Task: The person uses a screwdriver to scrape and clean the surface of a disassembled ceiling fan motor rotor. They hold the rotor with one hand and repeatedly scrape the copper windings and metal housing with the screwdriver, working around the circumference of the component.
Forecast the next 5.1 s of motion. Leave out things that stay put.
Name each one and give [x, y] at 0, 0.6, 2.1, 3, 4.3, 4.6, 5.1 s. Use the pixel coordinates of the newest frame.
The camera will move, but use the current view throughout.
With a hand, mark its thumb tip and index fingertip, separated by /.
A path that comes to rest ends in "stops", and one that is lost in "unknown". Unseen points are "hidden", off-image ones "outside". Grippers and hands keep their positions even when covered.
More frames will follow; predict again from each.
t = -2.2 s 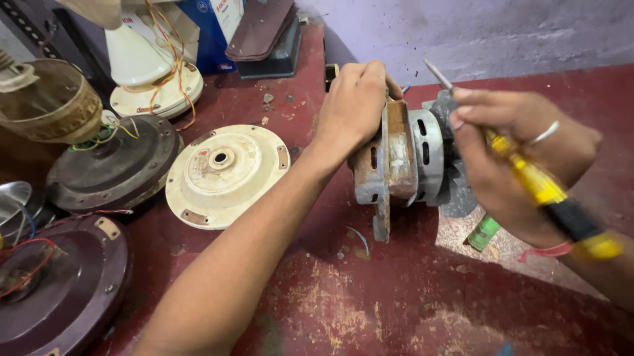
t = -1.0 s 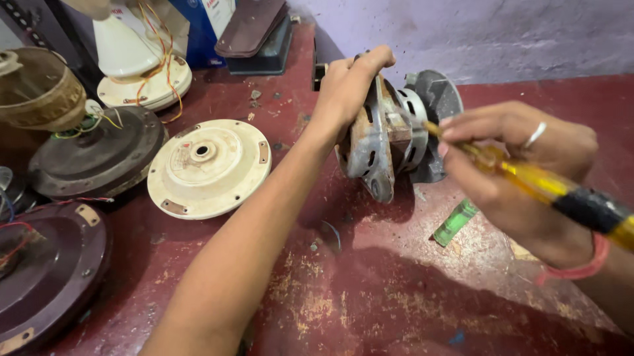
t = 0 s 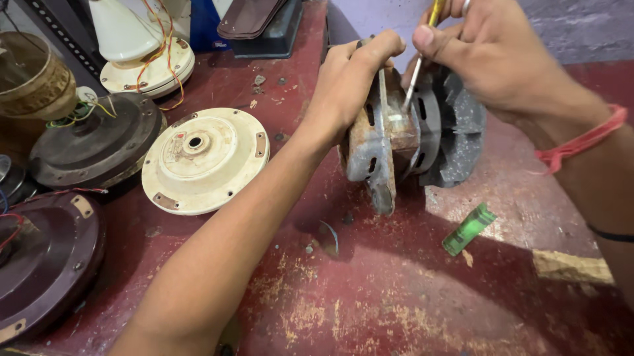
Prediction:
yellow-handled screwdriver: [430, 28] [420, 31] [425, 37] [423, 36] [423, 35] [422, 34] [413, 37]
right hand: [425, 34]/[418, 28] [406, 46]/[410, 40] [411, 50]/[416, 51] [407, 44]/[405, 46] [409, 49]/[413, 47] [402, 61]/[403, 60] [395, 73]/[400, 71]

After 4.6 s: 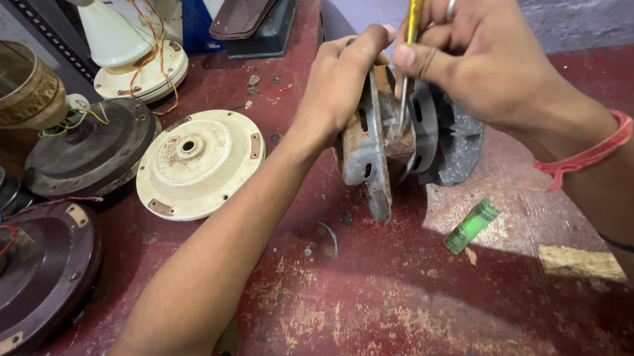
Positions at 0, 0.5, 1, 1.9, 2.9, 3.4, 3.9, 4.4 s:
right hand: [392, 54]/[394, 52] [386, 67]/[391, 64] [395, 41]/[399, 33] [399, 40]/[400, 32] [384, 61]/[390, 55] [388, 55]/[393, 52] [394, 48]/[398, 38] [391, 59]/[390, 49]

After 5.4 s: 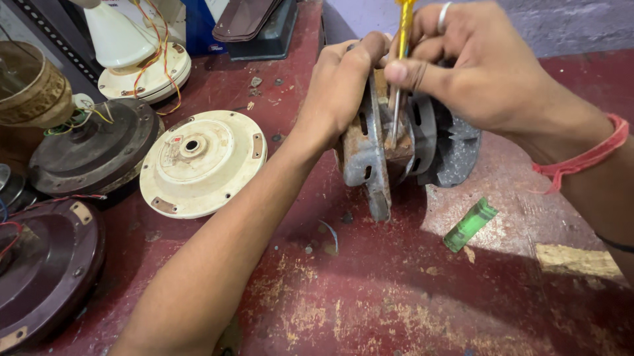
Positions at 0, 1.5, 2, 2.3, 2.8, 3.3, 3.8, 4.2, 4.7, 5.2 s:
yellow-handled screwdriver: [405, 28] [425, 24] [423, 22] outside [440, 1] [423, 12] [416, 37] [476, 2] [518, 249] [510, 242]
left hand: [377, 36]/[391, 65] [382, 37]/[383, 69] [383, 36]/[384, 67] [385, 34]/[382, 75] [382, 29]/[378, 81] [375, 22]/[379, 74] [376, 24]/[379, 68] [376, 23]/[381, 69] [375, 26]/[380, 68] [375, 30]/[380, 72]
right hand: [386, 71]/[382, 60] [406, 37]/[404, 33] [411, 48]/[409, 52] outside/[443, 10] [421, 14]/[422, 22] [400, 49]/[400, 27] [407, 110]/[404, 93] [428, 67]/[434, 52] [441, 174]/[460, 173] [442, 177]/[451, 186]

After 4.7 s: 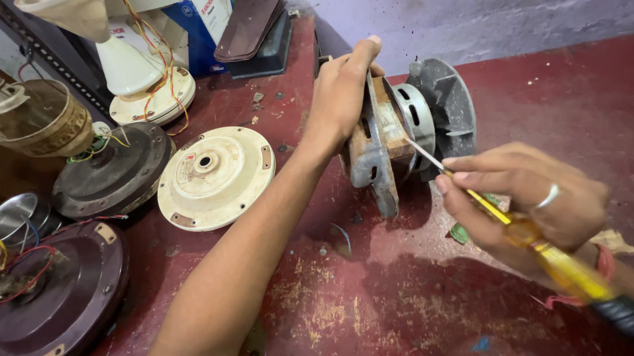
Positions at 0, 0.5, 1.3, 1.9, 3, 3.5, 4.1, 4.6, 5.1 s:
yellow-handled screwdriver: [520, 229] [512, 224] [547, 197] [545, 215] [514, 252] [508, 259] [508, 257] [505, 262] [507, 264]
right hand: [444, 168]/[461, 166] [445, 171]/[454, 179] [459, 158]/[470, 156] [464, 173]/[475, 178] [454, 184]/[464, 195] [446, 200]/[453, 210] [447, 198]/[462, 212] stops

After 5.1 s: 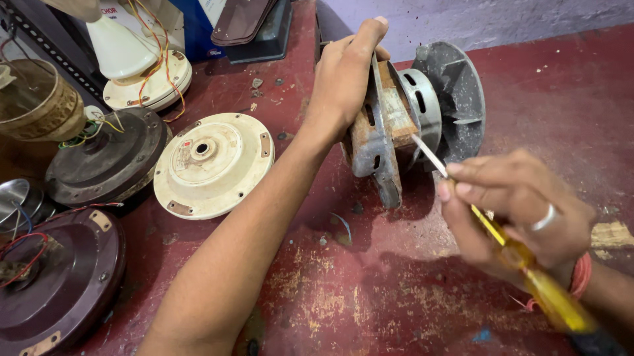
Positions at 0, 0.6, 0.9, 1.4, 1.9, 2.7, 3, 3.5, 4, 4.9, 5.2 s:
yellow-handled screwdriver: [513, 252] [502, 258] [505, 261] [503, 257] [489, 249] [495, 259] [492, 264] [535, 245] [577, 123] [563, 114] [566, 121]
right hand: [452, 183]/[463, 197] [440, 194]/[453, 203] [450, 195]/[453, 204] [437, 191]/[444, 199] [425, 193]/[431, 193] [440, 191]/[440, 194] [431, 190]/[437, 198] [438, 203]/[424, 195] [499, 129]/[502, 120] [475, 119]/[475, 119] [474, 119]/[477, 116]

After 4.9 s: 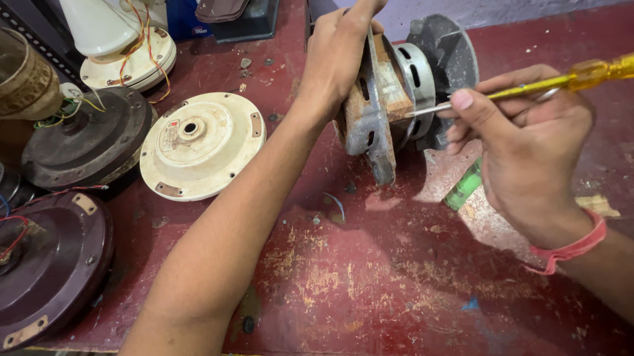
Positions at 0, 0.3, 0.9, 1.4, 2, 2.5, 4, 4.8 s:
yellow-handled screwdriver: [560, 82] [563, 88] [594, 75] [591, 73] [582, 71] [577, 78] [570, 85] [579, 79]
left hand: outside/[374, 38] outside/[374, 36] outside/[366, 17] outside/[370, 24] outside/[365, 34] outside/[367, 32] stops
right hand: [471, 89]/[471, 90] [471, 88]/[474, 86] [497, 71]/[500, 76] [505, 68]/[504, 70] [470, 76]/[509, 67] [472, 80]/[503, 71] [463, 86]/[496, 78] [466, 85]/[493, 78]

